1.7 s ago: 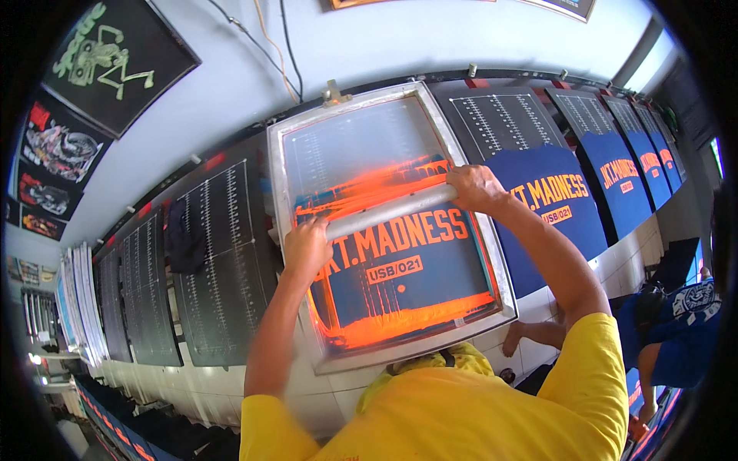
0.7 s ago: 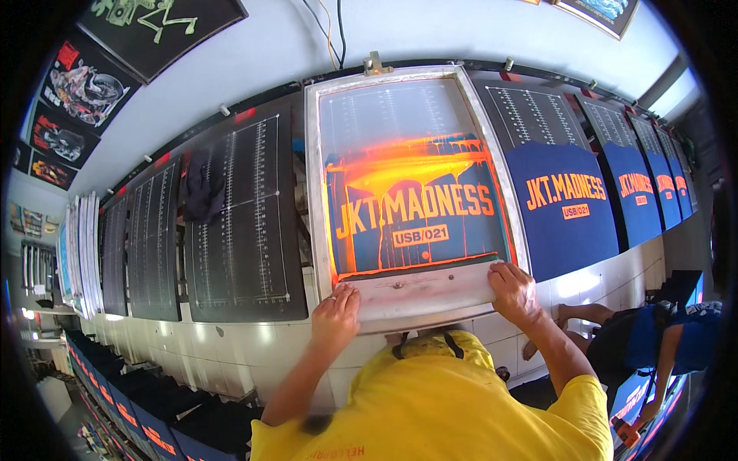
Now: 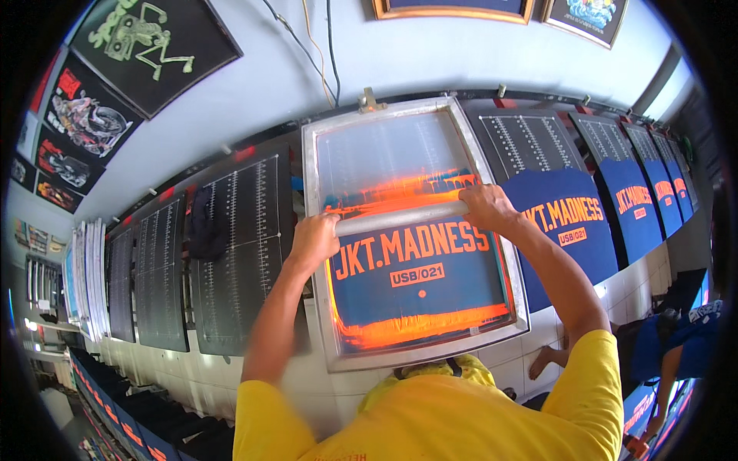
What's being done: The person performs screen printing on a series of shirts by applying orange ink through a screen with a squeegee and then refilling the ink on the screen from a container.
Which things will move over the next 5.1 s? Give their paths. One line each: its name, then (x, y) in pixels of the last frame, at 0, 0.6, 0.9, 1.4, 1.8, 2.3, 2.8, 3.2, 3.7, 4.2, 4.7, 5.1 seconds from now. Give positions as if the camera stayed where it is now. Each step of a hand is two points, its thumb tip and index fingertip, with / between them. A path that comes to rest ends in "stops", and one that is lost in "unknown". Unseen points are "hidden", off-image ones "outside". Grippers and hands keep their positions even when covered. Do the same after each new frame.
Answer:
metal screen printing frame with orange ink: (407, 225) (407, 225) (407, 225) (407, 225) (408, 229) (409, 221) (405, 221) (397, 224) (279, 299) (231, 407) (204, 457) outside
aluminium-handled squeegee: (399, 217) (413, 253) (422, 354) (418, 382) (425, 385) (432, 364) (437, 364) (437, 380) (375, 440) outside outside outside
left hand: (329, 232)/(337, 222) (315, 275)/(323, 259) (337, 366)/(344, 355) (354, 399)/(360, 383) (334, 388)/(320, 370) (325, 355)/(321, 349) (319, 348)/(324, 346) (312, 365)/(316, 362) (251, 457)/(265, 458) outside outside outside
right hand: (468, 209)/(467, 204) (505, 239)/(504, 231) (507, 342)/(505, 339) (476, 390)/(486, 373) (529, 342)/(535, 330) (536, 305)/(535, 302) (538, 301)/(536, 295) (544, 315)/(541, 307) (459, 351)/(452, 340) (318, 410)/(305, 400) (207, 453)/(201, 447) (165, 443)/(162, 441)

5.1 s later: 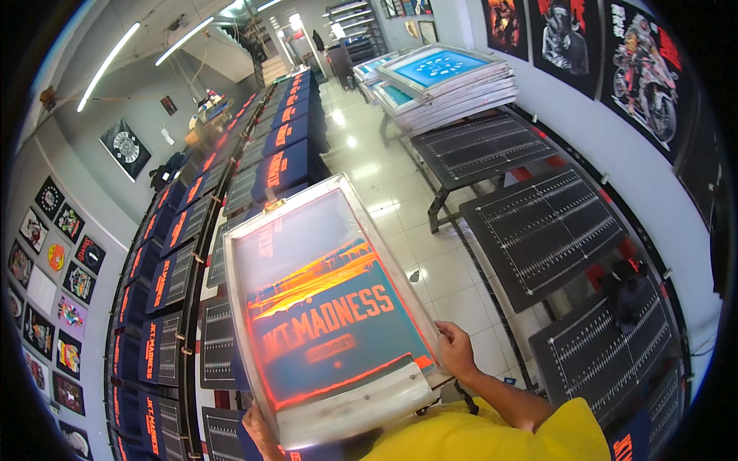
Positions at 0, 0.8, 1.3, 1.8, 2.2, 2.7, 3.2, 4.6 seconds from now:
metal screen printing frame with orange ink: (323, 304) (282, 147) (272, 109) (284, 81) (286, 78) (290, 72) (295, 62) (311, 49)
aluminium-handled squeegee: (355, 407) (309, 187) (288, 129) (297, 96) (297, 89) (298, 79) (303, 67) (312, 53)
left hand: (252, 401)/(266, 412) (256, 211)/(254, 217) (253, 146)/(253, 147) (270, 102)/(272, 105) (272, 96)/(275, 98) (278, 88)/(280, 89) (286, 72)/(288, 73) (300, 56)/(301, 57)
right hand: (442, 335)/(435, 324) (343, 151)/(340, 150) (315, 110)/(314, 110) (316, 85)/(314, 86) (314, 79)/(312, 80) (314, 70)/(313, 70) (315, 62)/(314, 62) (324, 47)/(325, 47)

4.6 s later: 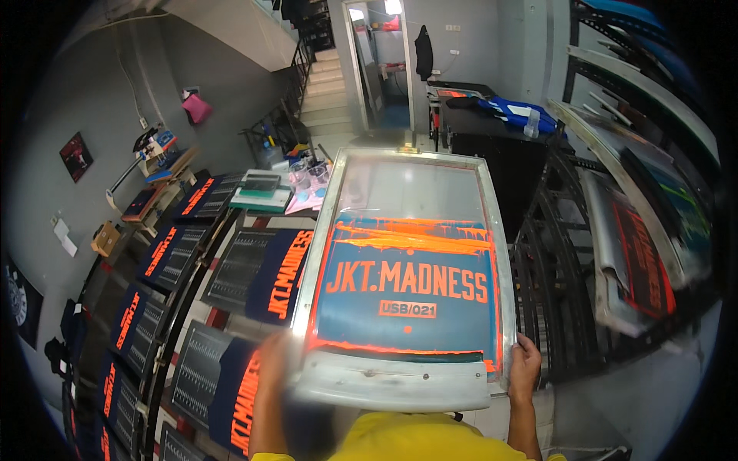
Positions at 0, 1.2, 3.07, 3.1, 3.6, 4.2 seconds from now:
metal screen printing frame with orange ink: (408, 263) (430, 94) (336, 92) (335, 92) (307, 89) (280, 93)
aluminium-handled squeegee: (394, 380) (433, 122) (355, 102) (353, 102) (321, 97) (298, 97)
left hand: (288, 337)/(294, 336) (394, 109)/(393, 114) (329, 102)/(329, 107) (327, 103)/(327, 107) (298, 99)/(298, 103) (282, 101)/(283, 105)
right hand: (516, 348)/(517, 337) (482, 115)/(481, 117) (373, 90)/(372, 92) (370, 90)/(370, 92) (339, 86)/(338, 87) (303, 90)/(301, 91)

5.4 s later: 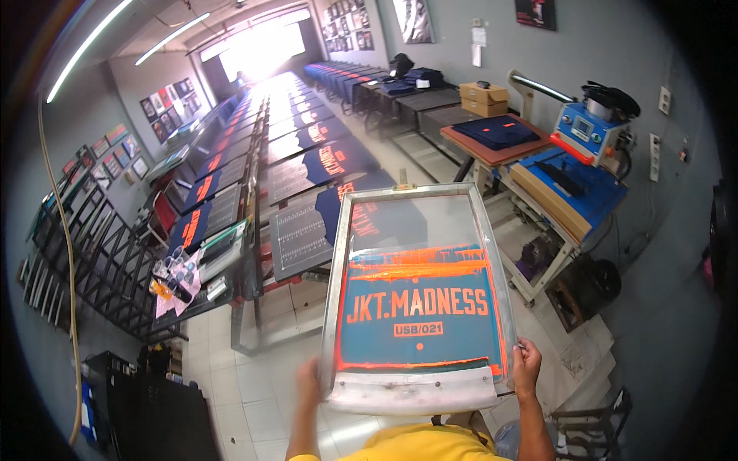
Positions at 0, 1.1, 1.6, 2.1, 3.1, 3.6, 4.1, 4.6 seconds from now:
metal screen printing frame with orange ink: (415, 286) (349, 207) (332, 215) (332, 232) (332, 237) (333, 239) (334, 240) (323, 231)
aluminium-handled squeegee: (413, 388) (413, 237) (409, 213) (407, 200) (403, 200) stops
left hand: (316, 360)/(324, 360) (347, 241)/(352, 244) (370, 223)/(369, 227) (405, 203)/(403, 208) (410, 201)/(413, 204) (407, 203)/(407, 208) (408, 222)/(407, 224) (433, 309)/(433, 308)
right hand: (516, 348)/(518, 339) (423, 160)/(420, 159) (390, 148)/(386, 148) (373, 146)/(369, 148) (368, 149)/(364, 150) (366, 150)/(363, 150) (369, 145)/(363, 147) (388, 180)/(386, 185)

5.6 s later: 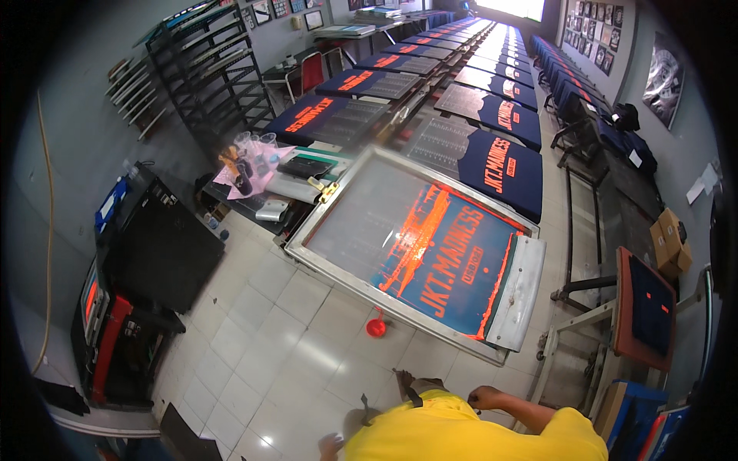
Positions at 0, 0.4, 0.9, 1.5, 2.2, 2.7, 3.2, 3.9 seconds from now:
left hand: (335, 435)/(338, 433) (304, 412)/(309, 411) (281, 401)/(285, 399) (287, 401)/(292, 402) (289, 403)/(292, 403) (286, 402)/(291, 403) (290, 405)/(293, 405) (291, 414)/(295, 414)
right hand: (465, 405)/(468, 405) (421, 437)/(419, 442) (366, 458)/(368, 459) outside outside/(357, 458) outside outside outside

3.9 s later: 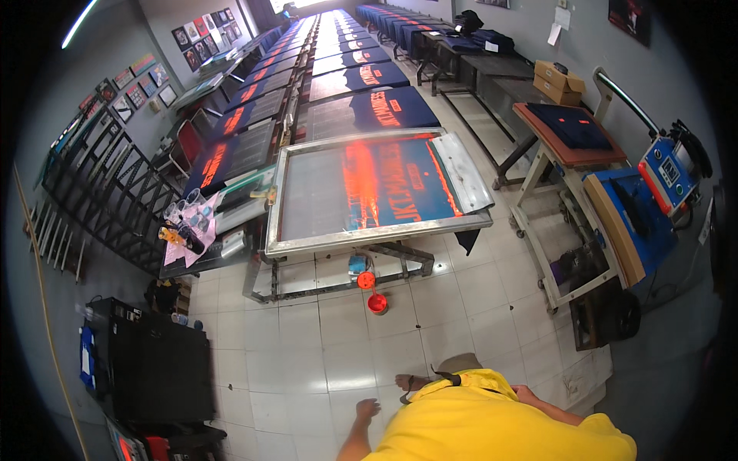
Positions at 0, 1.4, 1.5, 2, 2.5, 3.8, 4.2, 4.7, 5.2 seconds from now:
left hand: (373, 400)/(376, 399) (432, 420)/(431, 420) (429, 424)/(429, 424) (436, 419)/(435, 420) (440, 421)/(440, 422) (432, 430)/(430, 431) (430, 432)/(427, 431) (438, 426)/(436, 425) (436, 425)/(435, 423)
right hand: (499, 394)/(499, 391) (546, 450)/(543, 448) stops

